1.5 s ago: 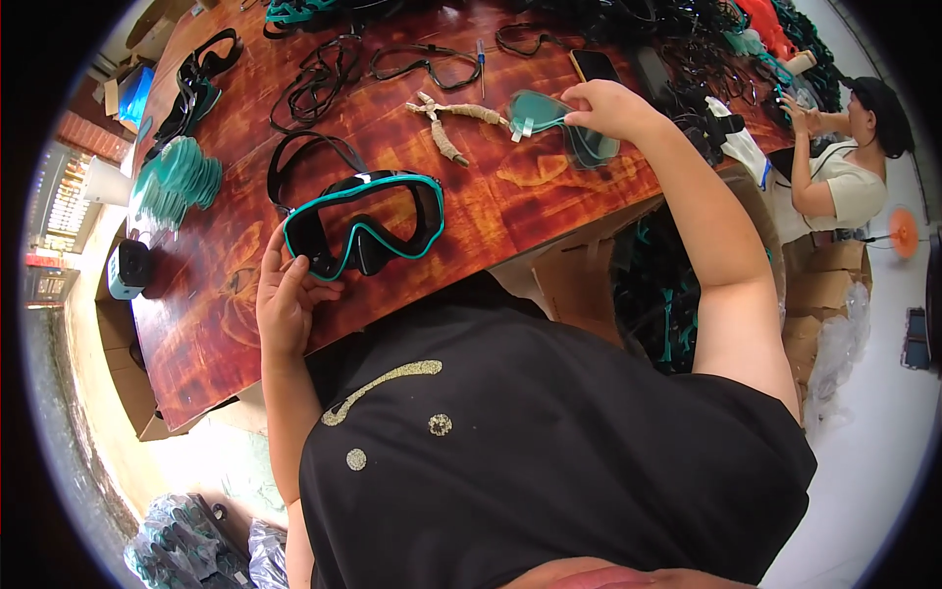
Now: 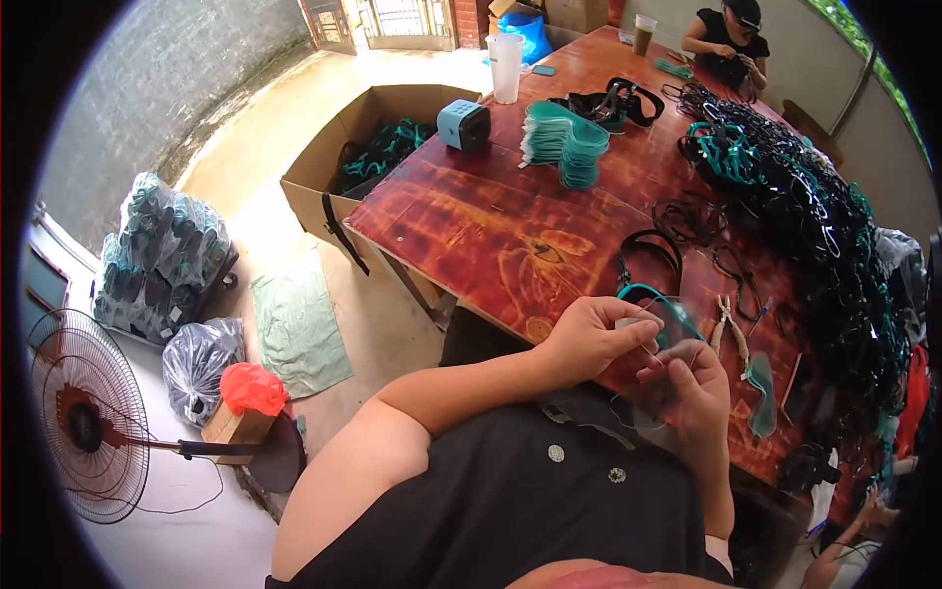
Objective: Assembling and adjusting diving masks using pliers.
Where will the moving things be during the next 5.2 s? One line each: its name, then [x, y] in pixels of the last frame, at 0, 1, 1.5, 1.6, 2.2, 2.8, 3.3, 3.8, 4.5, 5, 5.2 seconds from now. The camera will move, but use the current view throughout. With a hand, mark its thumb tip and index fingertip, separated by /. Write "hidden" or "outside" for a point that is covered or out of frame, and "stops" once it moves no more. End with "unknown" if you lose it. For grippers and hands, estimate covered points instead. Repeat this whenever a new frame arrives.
teal and black diving mask: [648, 309] [648, 309] [648, 309] [648, 309] [648, 309] [648, 309] [646, 335] [633, 366] [625, 372] stops
clear mask lens: [658, 353] [669, 355] [648, 360] [649, 362] [640, 363] [642, 367] [694, 356] [646, 361] [626, 360] stops
left hand: [650, 328]/[657, 326] [633, 312]/[656, 327] [620, 313]/[635, 325] [618, 313]/[632, 323] [616, 312]/[628, 320] [600, 279]/[642, 317] [618, 317]/[618, 282] [595, 318]/[606, 305] [595, 328]/[604, 316] [602, 346]/[598, 319] [602, 351]/[597, 321]
right hand: [669, 365]/[672, 356] [684, 357]/[677, 348] [667, 357]/[658, 351] [667, 355]/[658, 350] [658, 359]/[645, 357] [662, 359]/[650, 358] [719, 344]/[705, 336] [666, 345]/[664, 342] [640, 363]/[640, 356] [652, 370]/[667, 358] [647, 371]/[668, 368]

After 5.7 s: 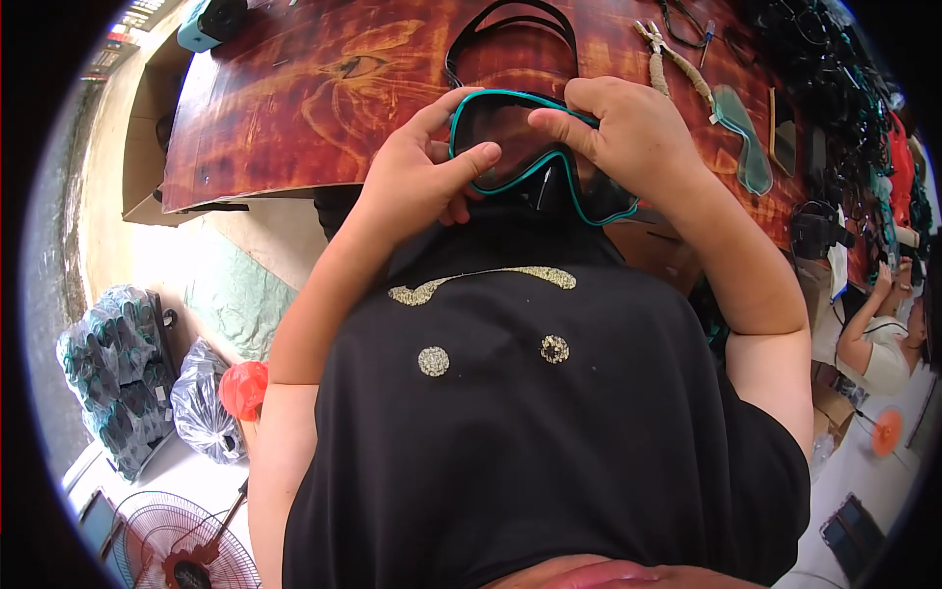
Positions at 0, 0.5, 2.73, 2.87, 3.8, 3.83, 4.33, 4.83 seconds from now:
teal and black diving mask: [545, 153] [521, 117] [521, 78] [520, 79] [519, 87] [517, 85] [529, 82] [523, 91]
clear mask lens: [536, 140] [520, 98] [501, 76] [502, 77] [502, 88] [501, 86] [520, 81] [520, 83]
black lens retaining rim: [683, 22] [683, 22] [683, 22] [683, 22] outside outside [654, 8] outside
left hand: [498, 149]/[474, 99] [398, 59]/[497, 75] [425, 103]/[404, 62] [429, 104]/[408, 64] [439, 110]/[417, 68] [439, 108]/[417, 66] [450, 108]/[436, 60] [463, 107]/[442, 58]
right hand: [533, 123]/[592, 123] [514, 80]/[574, 108] [561, 120]/[590, 46] [561, 128]/[580, 56] outside outside outside outside

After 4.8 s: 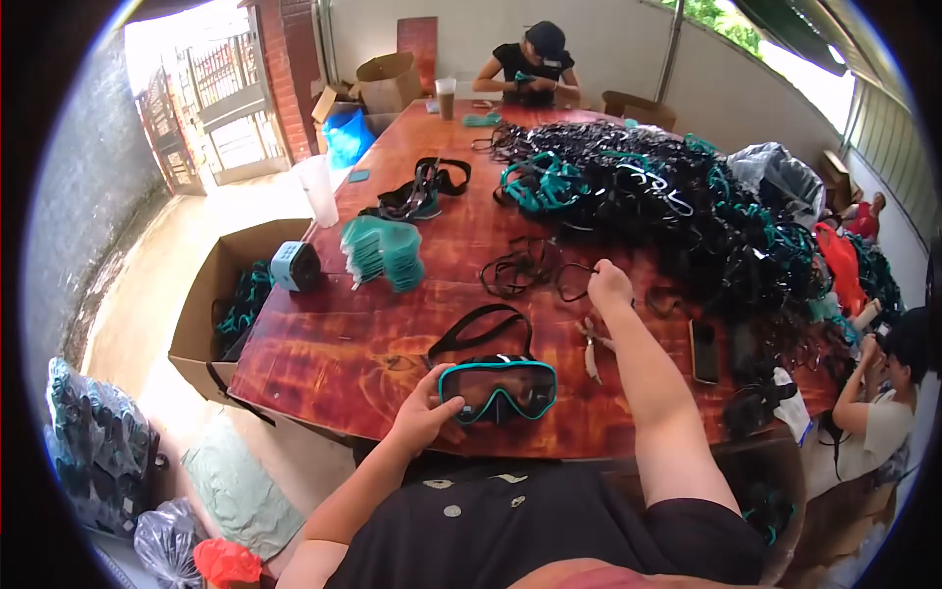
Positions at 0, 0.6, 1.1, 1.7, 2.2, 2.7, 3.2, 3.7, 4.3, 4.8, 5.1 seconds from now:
teal and black diving mask: [497, 390] [502, 417] [493, 426] [504, 437] [505, 427] [444, 424] [453, 437] [471, 446] [431, 446] [463, 415] [469, 418]
clear mask lens: [497, 383] [503, 409] [491, 422] [496, 440] [498, 423] [436, 420] [450, 432] [437, 435] [425, 438] [463, 406] [489, 402]
black lens retaining rim: [589, 284] [570, 336] [493, 419] [502, 432] [501, 417] [453, 422] [458, 435] [481, 449] [426, 437] [461, 405] [486, 399]
pliers with twine-wrapped handles: [592, 345] [592, 345] [592, 345] [592, 345] [592, 345] [589, 342] [504, 421] [523, 423] [561, 365] [570, 352] [570, 352]
left hand: [462, 400]/[450, 363] [459, 409]/[460, 378] [467, 430]/[460, 402] [478, 446]/[468, 410] [459, 409]/[470, 401] [396, 386]/[408, 373] [444, 399]/[444, 384] [483, 408]/[472, 388] [401, 414]/[405, 394] [415, 418]/[408, 399] [475, 391]/[472, 349]
right hand: [598, 273]/[599, 271] [607, 332]/[610, 317] [524, 419]/[525, 410] [520, 441]/[522, 421] [515, 420]/[520, 409] [571, 368]/[599, 353] [536, 445]/[522, 432] [561, 449]/[556, 430] [568, 384]/[575, 367] [497, 417]/[512, 376] [493, 421]/[505, 375]

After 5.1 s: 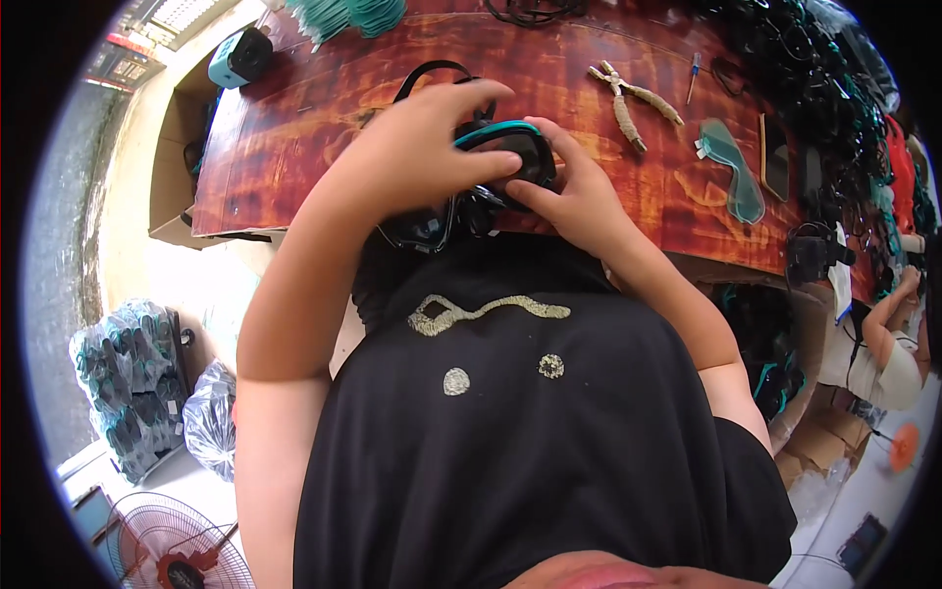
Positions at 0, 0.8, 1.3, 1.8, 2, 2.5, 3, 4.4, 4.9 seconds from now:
teal and black diving mask: [474, 184] [464, 208] [464, 234] [463, 241] [427, 229] [449, 234] [475, 250] [499, 214] [499, 228]
clear mask lens: [503, 159] [468, 214] [464, 237] [461, 249] [412, 222] [443, 230] hidden [515, 214] [515, 226]
black lens retaining rim: [497, 153] [465, 218] [464, 237] [463, 256] [421, 239] [448, 244] [469, 269] [518, 224] [518, 237]
pliers with twine-wrapped handles: [627, 97] [627, 97] [627, 97] [627, 97] [621, 97] [563, 206] [590, 218] [625, 55] [625, 55]
left hand: [481, 142]/[475, 84] [462, 198]/[453, 108] [472, 222]/[493, 173] [467, 210]/[471, 182] [426, 176]/[428, 151] [463, 182]/[461, 164] [520, 195]/[521, 178] [450, 236]/[422, 198] [509, 200]/[519, 159]
right hand: [510, 188]/[526, 123] [511, 221]/[532, 195] [505, 246]/[528, 210] [492, 218]/[509, 201] [595, 134]/[636, 109] [614, 249]/[593, 224] [629, 253]/[624, 239] [535, 173]/[530, 120] [530, 206]/[524, 148]

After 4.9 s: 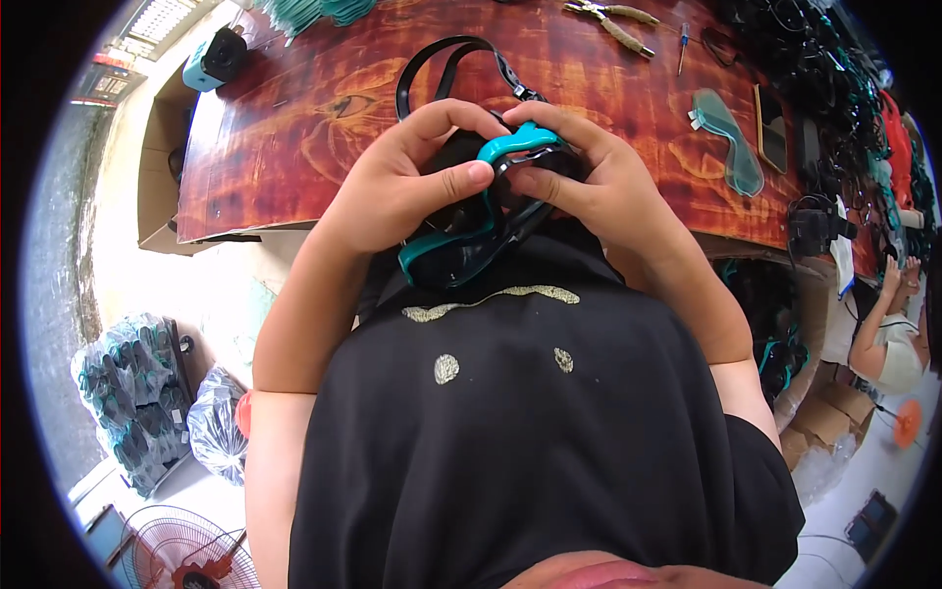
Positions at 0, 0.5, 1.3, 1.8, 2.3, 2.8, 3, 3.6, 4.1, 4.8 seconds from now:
teal and black diving mask: [483, 209] [499, 191] [488, 238] [495, 231] [510, 232] [520, 229] [532, 238] [526, 236] [529, 221] [522, 206]
black lens retaining rim: [503, 218] [526, 190] [488, 244] hidden hidden hidden hidden hidden hidden hidden
pliers with twine-wrapped handles: [611, 19] [611, 19] hidden hidden [615, 25] [602, 202] [611, 211] [610, 161] [603, 150] [604, 126]
left hand: [490, 178]/[500, 135] [502, 224]/[494, 152] [474, 240]/[487, 206] [493, 221]/[492, 203] [496, 214]/[497, 195] [523, 198]/[509, 191] [530, 204]/[514, 199] [522, 201]/[521, 188] [512, 182]/[524, 167] [523, 162]/[524, 154]
right hand: [515, 184]/[506, 124] [505, 200]/[506, 142] [512, 246]/[516, 220] [519, 239]/[522, 215] [615, 56]/[631, 33] [651, 262]/[631, 229] [666, 268]/[643, 232] [646, 243]/[613, 191] [669, 247]/[611, 181] [667, 222]/[604, 159]

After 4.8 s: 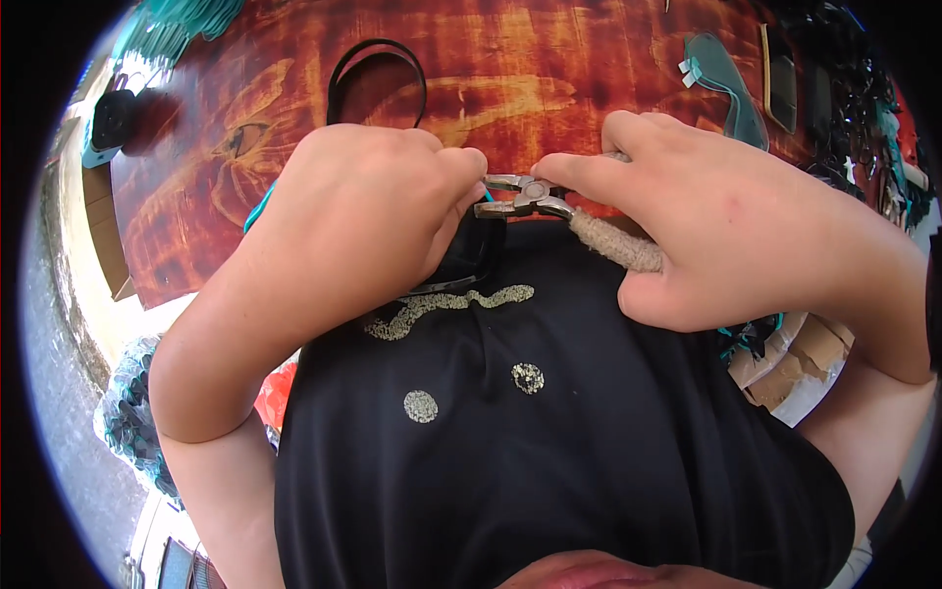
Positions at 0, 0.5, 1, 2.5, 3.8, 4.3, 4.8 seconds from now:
teal and black diving mask: [462, 250] [472, 235] [463, 222] [468, 253] [477, 225] [471, 230] [428, 220]
pliers with twine-wrapped handles: [556, 202] [542, 180] [542, 158] [526, 180] [536, 145] [543, 155] [562, 2]
left hand: [456, 189]/[457, 174] [463, 188]/[457, 173] [451, 167]/[449, 154] [454, 193]/[458, 180] [459, 169]/[467, 156] [454, 187]/[463, 167] [438, 145]/[434, 100]
right hand: [649, 260]/[568, 165] [636, 232]/[566, 172] [636, 200]/[575, 169] [638, 264]/[590, 210] [658, 195]/[572, 144] [648, 203]/[567, 161] [496, 178]/[493, 114]

